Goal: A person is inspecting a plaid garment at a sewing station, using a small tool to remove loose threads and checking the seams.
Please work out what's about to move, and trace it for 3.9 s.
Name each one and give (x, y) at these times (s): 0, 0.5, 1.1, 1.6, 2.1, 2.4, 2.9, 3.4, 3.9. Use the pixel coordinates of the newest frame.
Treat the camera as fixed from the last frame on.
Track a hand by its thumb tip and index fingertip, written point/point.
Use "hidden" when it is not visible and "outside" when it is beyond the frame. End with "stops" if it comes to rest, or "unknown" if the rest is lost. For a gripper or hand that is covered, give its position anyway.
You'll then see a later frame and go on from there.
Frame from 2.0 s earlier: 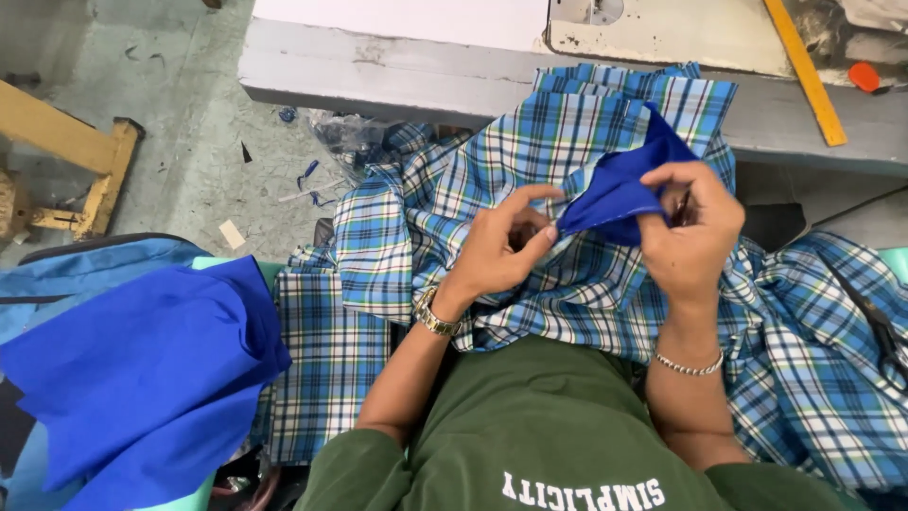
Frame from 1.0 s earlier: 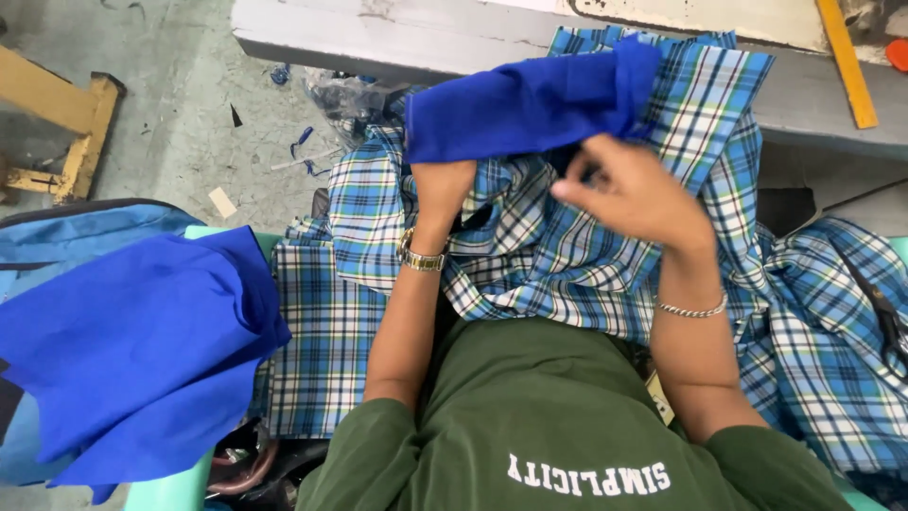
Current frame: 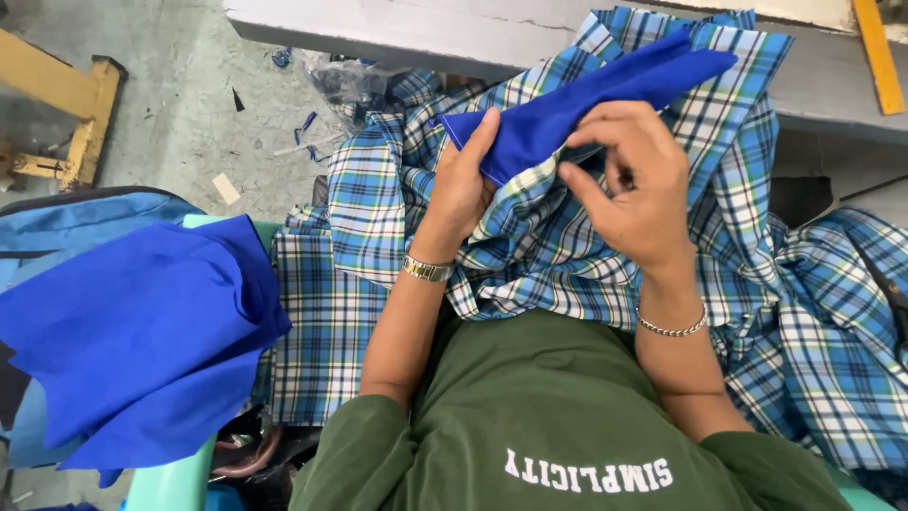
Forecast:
blue plaid garment with blue pocket lining: (560, 206) (564, 206) (569, 150) (565, 143) (565, 147) stops
small dark thread snips: (624, 175) (635, 162) outside (605, 13) (598, 17) (595, 18) (601, 21) (613, 0) (600, 10)
left hand: (490, 127)/(506, 127) (497, 124)/(502, 150) outside outside (553, 0)/outside outside/(509, 1) outside (567, 16)/(514, 9) (556, 21)/(521, 14)
right hand: (565, 153)/(567, 136) (593, 139)/(588, 153) outside (577, 24)/(581, 9) (568, 21)/(582, 15) (566, 20)/(581, 19) (571, 21)/(583, 21) (588, 0)/outside (570, 11)/(597, 3)

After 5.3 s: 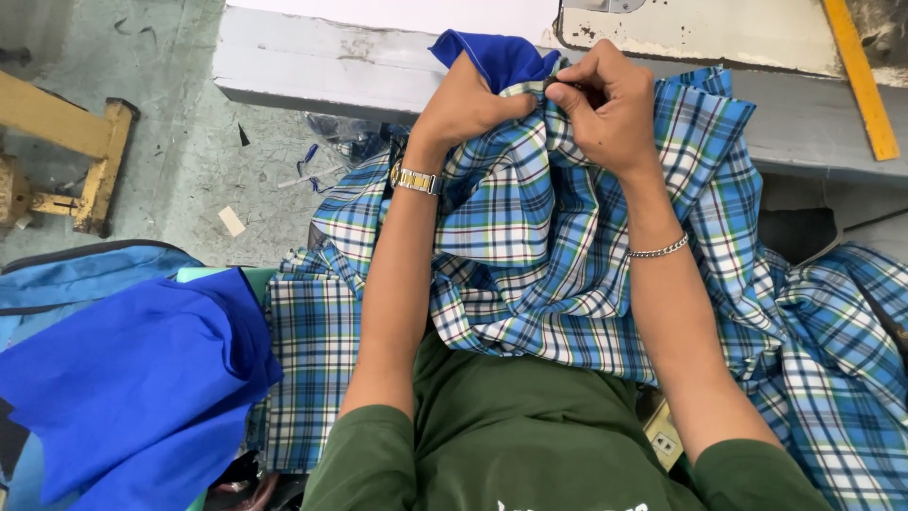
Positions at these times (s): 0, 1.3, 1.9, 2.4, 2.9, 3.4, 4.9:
small dark thread snips: (582, 91) (576, 85) (581, 82) (585, 78) (596, 79) (582, 78) (601, 88)
left hand: (533, 99)/(489, 94) (525, 92)/(527, 72) (525, 86)/(521, 60) (525, 82)/(520, 56) (523, 84)/(521, 55) (523, 85)/(521, 62) (524, 86)/(512, 77)
right hand: (548, 84)/(567, 91) (547, 85)/(567, 76) (553, 75)/(566, 75) (556, 65)/(576, 63) (567, 66)/(579, 64) (557, 75)/(571, 63) (566, 67)/(580, 72)

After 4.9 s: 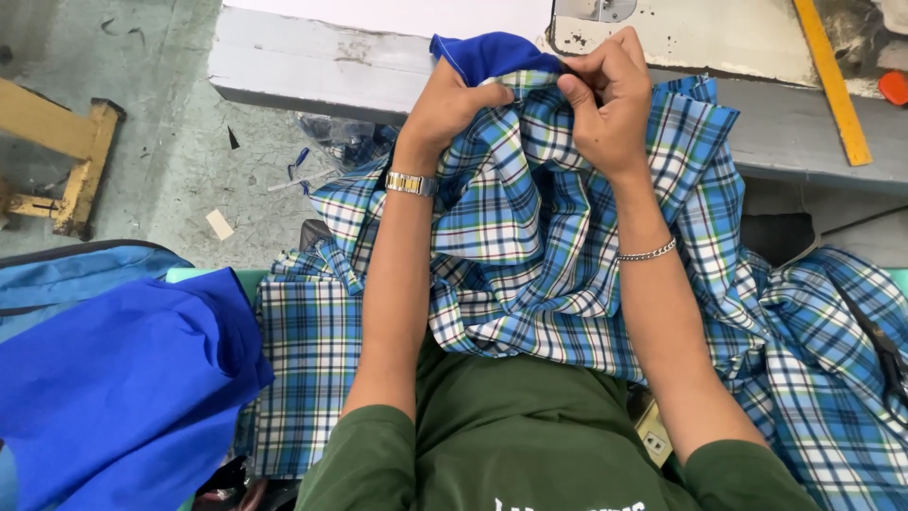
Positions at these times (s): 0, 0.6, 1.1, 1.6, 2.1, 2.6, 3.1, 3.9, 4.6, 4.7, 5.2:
blue plaid garment with blue pocket lining: (539, 224) (538, 223) (542, 224) (544, 226) (546, 212) (543, 219) (544, 219) (547, 221) (552, 219) stops
small dark thread snips: (592, 91) (557, 87) (542, 109) (562, 104) (623, 48) (571, 80) (599, 52) (580, 50) (645, 41) (645, 34) (602, 44)
left hand: (518, 88)/(506, 80) (521, 72)/(523, 55) (519, 49)/(472, 79) (525, 72)/(507, 72) (539, 103)/(550, 85) (541, 104)/(545, 100) (535, 78)/(512, 96) (544, 53)/(496, 69) (501, 63)/(500, 87) (516, 40)/(505, 72) (534, 46)/(507, 79)
right hand: (559, 70)/(571, 75) (542, 93)/(544, 66) (521, 117)/(529, 94) (514, 129)/(541, 70) (606, 41)/(617, 55) (547, 69)/(555, 84) (570, 52)/(574, 45) (543, 29)/(554, 37) (617, 3)/(638, 57) outside/(642, 36) outside

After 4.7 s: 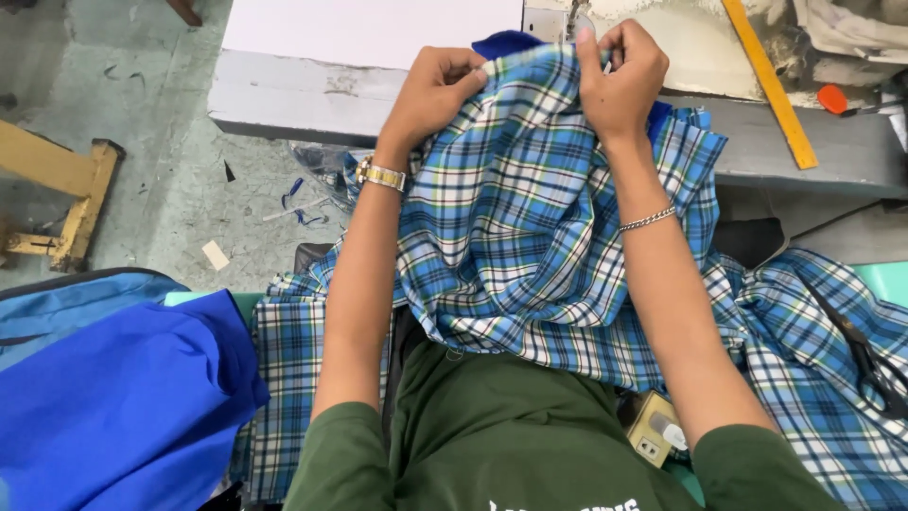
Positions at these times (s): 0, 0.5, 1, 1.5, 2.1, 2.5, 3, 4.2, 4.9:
small dark thread snips: (607, 60) (569, 69) (528, 79) (517, 81) (523, 93) (549, 79) (549, 71) (522, 96) (579, 70)
left hand: (492, 68)/(484, 96) (508, 73)/(487, 103) (499, 69)/(487, 96) (495, 75)/(501, 96) (503, 83)/(506, 99) (502, 98)/(500, 113) (492, 79)/(488, 105) (489, 98)/(482, 117) (502, 103)/(500, 102)
right hand: (588, 31)/(605, 62) (625, 25)/outside (500, 74)/(509, 70) (499, 77)/(515, 82) (486, 87)/(505, 67) (518, 63)/(534, 80) (531, 72)/(537, 58) (505, 82)/(512, 93) (554, 53)/(561, 68)

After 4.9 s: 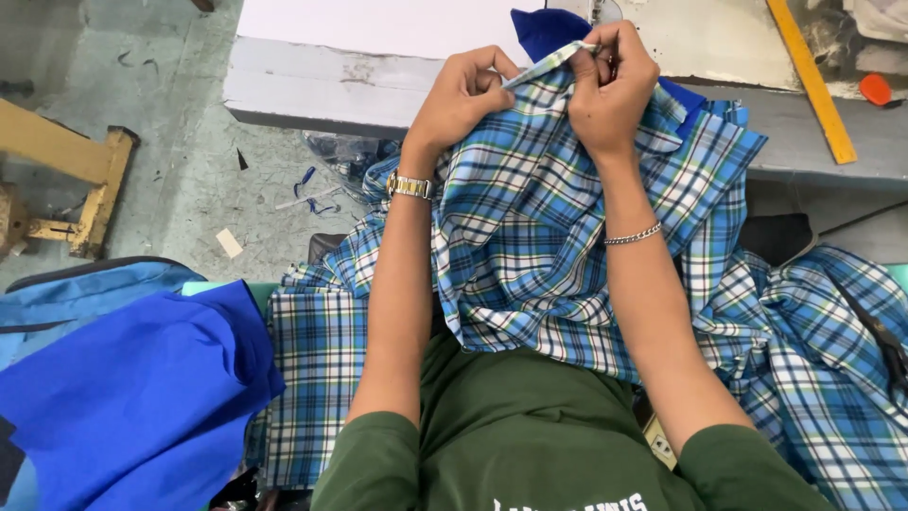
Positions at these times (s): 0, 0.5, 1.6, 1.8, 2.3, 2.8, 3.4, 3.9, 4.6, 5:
small dark thread snips: (602, 60) (581, 50) (532, 68) (532, 68) (551, 52) (565, 58) (541, 85) (635, 64) (564, 101) (557, 103)
left hand: (520, 93)/(518, 93) (501, 68)/(503, 81) (507, 75)/(515, 72) (507, 77)/(516, 73) (509, 78)/(516, 76) (517, 84)/(513, 87) (527, 94)/(518, 106) (580, 44)/(569, 39) (543, 107)/(542, 116) (532, 100)/(530, 110)
right hand: (576, 41)/(582, 56) (570, 54)/(574, 51) (512, 59)/(526, 73) (512, 60)/(525, 72) (533, 57)/(535, 29) (550, 51)/(547, 57) (518, 82)/(529, 84) (591, 48)/(604, 65) (536, 101)/(551, 96) (526, 101)/(545, 103)

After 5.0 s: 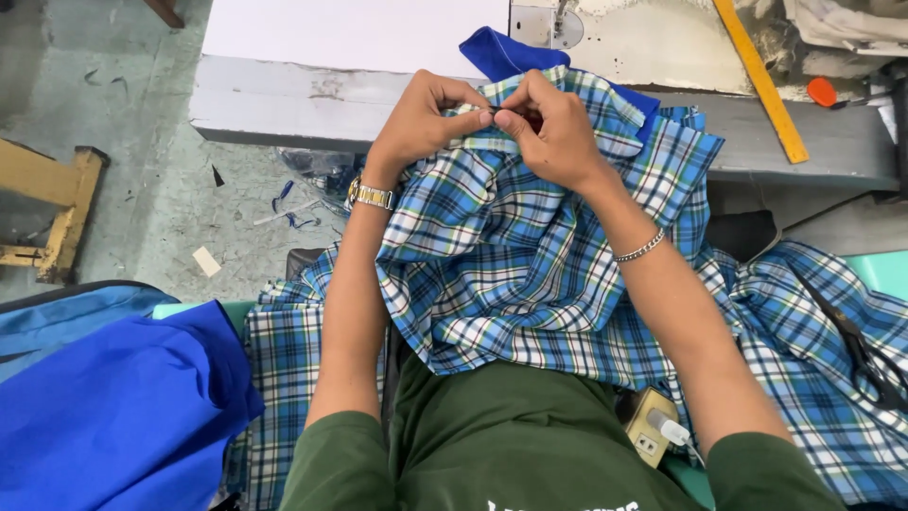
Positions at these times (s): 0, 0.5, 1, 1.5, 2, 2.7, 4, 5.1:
blue plaid garment with blue pocket lining: (532, 238) (533, 240) (529, 245) (535, 239) (530, 239) (535, 243) (532, 267) (528, 251)
small dark thread snips: (522, 115) (516, 124) (560, 131) (536, 109) (536, 108) (561, 145) (543, 250) (569, 233)
left hand: (497, 113)/(496, 122) (492, 112)/(490, 123) (499, 140)/(492, 143) (522, 115)/(512, 131) (514, 119)/(507, 130) (488, 154)/(484, 149) (519, 255)/(527, 209) (485, 294)/(491, 300)
right hand: (492, 114)/(510, 115) (484, 121)/(506, 128) (530, 138)/(549, 137) (507, 114)/(522, 101) (508, 113)/(519, 110) (522, 154)/(539, 149) (530, 233)/(532, 243) (579, 246)/(560, 200)

